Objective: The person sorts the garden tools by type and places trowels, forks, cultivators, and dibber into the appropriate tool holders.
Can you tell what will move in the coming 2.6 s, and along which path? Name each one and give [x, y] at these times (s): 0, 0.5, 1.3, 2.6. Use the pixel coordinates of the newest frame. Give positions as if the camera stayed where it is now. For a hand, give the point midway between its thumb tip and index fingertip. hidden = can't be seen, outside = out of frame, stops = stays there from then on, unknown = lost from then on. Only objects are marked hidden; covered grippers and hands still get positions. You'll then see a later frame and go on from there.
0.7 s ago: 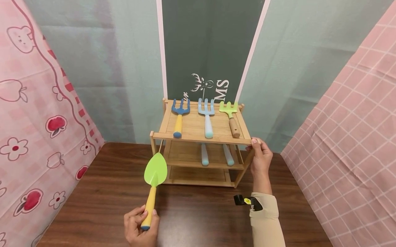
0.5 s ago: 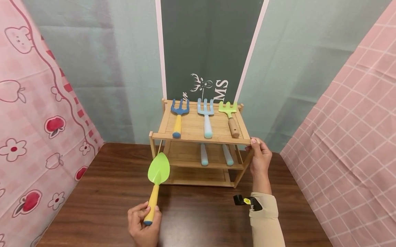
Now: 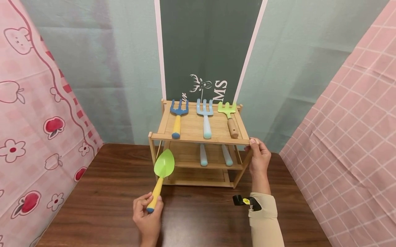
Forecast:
green trowel with yellow handle: [160, 179] [166, 170] [170, 155] [175, 152]
left hand: [159, 202] [165, 189] [172, 166] [177, 163]

